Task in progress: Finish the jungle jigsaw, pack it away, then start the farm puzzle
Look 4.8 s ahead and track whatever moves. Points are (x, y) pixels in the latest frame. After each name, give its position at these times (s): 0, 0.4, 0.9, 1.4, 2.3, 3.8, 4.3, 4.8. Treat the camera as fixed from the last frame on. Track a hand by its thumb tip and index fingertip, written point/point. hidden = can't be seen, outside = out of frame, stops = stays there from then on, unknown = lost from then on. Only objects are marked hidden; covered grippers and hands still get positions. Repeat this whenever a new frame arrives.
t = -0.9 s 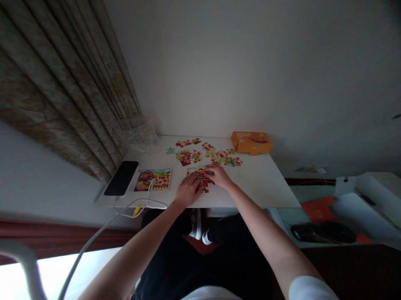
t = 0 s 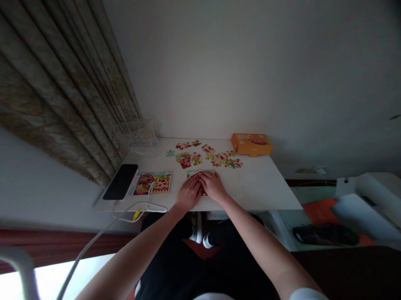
left hand: (200, 189)/(203, 184) (199, 189)/(203, 184) (199, 189)/(203, 185) (200, 189)/(203, 183) (206, 187)/(208, 175) (186, 166)/(182, 158) (189, 169)/(188, 164) (189, 169)/(187, 165)
right hand: (200, 179)/(196, 176) (200, 180)/(196, 179) (200, 181)/(197, 176) (211, 179)/(208, 176) (212, 183)/(210, 177) (204, 165)/(202, 162) unknown

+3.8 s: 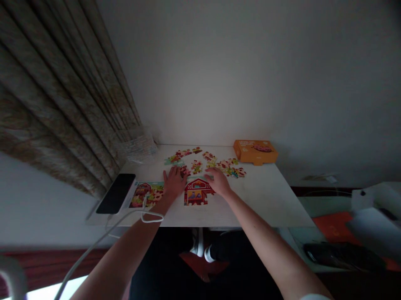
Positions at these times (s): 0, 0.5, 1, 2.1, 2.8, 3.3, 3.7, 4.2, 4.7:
teal farmer puzzle piece: hidden hidden hidden hidden (234, 167) (241, 158) (234, 186) stops
red and yellow barn wall puzzle piece: hidden hidden hidden hidden hidden hidden hidden (180, 168) (190, 168)
left hand: (186, 175)/(182, 167) (189, 179)/(188, 173) (189, 179)/(187, 173) (188, 177)/(188, 172) (203, 203)/(207, 193) (202, 202)/(206, 194) (192, 185)/(194, 178) (180, 172)/(178, 168) (191, 171)/(186, 170)

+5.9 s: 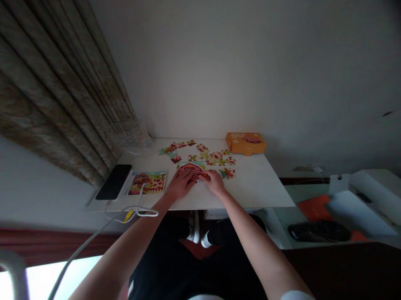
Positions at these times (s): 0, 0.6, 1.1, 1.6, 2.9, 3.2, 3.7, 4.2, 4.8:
teal farmer puzzle piece: (223, 173) (223, 173) (223, 173) (223, 173) (205, 183) (201, 186) stops
left hand: (194, 182)/(196, 173) (194, 184)/(200, 177) (194, 185)/(201, 178) (194, 184)/(200, 177) (195, 184)/(200, 177) (196, 189)/(202, 182) (200, 193)/(205, 187) stops

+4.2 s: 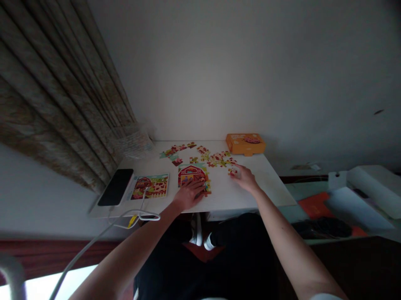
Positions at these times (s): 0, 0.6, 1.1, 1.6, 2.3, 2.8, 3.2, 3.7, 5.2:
red and cream puzzle piece: (233, 173) (232, 172) (216, 179) (212, 179) (210, 179) (212, 180) stops
left hand: (203, 194)/(207, 188) (203, 194)/(207, 188) (203, 194)/(207, 188) (203, 194)/(207, 189) (202, 194)/(207, 189) (202, 193)/(206, 186) (185, 172)/(189, 167) (177, 156)/(180, 154) (177, 156)/(177, 152)
right hand: (232, 176)/(233, 166) (229, 175)/(231, 167) (215, 178)/(212, 175) (213, 179)/(210, 176) (210, 181)/(206, 178) (212, 178)/(211, 177) (234, 172)/(234, 169) stops

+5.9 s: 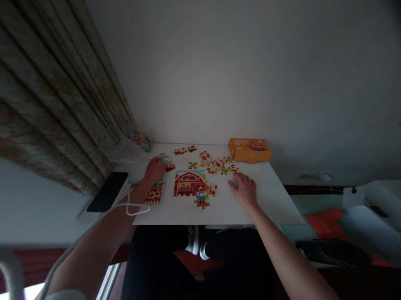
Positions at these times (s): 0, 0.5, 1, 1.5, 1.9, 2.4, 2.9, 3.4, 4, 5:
orange and green puzzle piece: hidden (169, 160) (168, 158) (181, 173) (189, 192) (192, 195) (190, 199) (186, 198) (184, 202) (189, 204)
right hand: (231, 181)/(234, 174) (230, 181)/(234, 175) (230, 181)/(234, 175) (231, 180)/(235, 176) (218, 188)/(219, 183) (196, 198)/(196, 191) (198, 199)/(195, 195) (203, 200)/(201, 189) stops

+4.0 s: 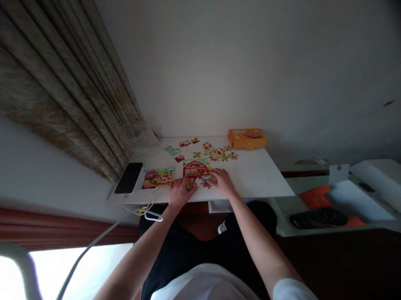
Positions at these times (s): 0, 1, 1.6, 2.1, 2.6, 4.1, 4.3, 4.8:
dark red puzzle piece: (180, 158) (180, 158) (180, 158) (180, 158) (180, 158) (192, 169) (193, 172) (195, 173)
left hand: (195, 186)/(189, 181) (193, 190)/(200, 181) (197, 189)/(202, 182) (199, 193)/(204, 183) (192, 188)/(194, 179) (189, 171)/(190, 167) (193, 175)/(196, 170) (195, 173)/(197, 169)
right hand: (208, 180)/(208, 174) (208, 180)/(208, 174) (208, 180)/(207, 173) (216, 174)/(214, 170) (211, 178)/(211, 172) (207, 179)/(208, 171) (207, 179)/(208, 171) (223, 163)/(223, 162)

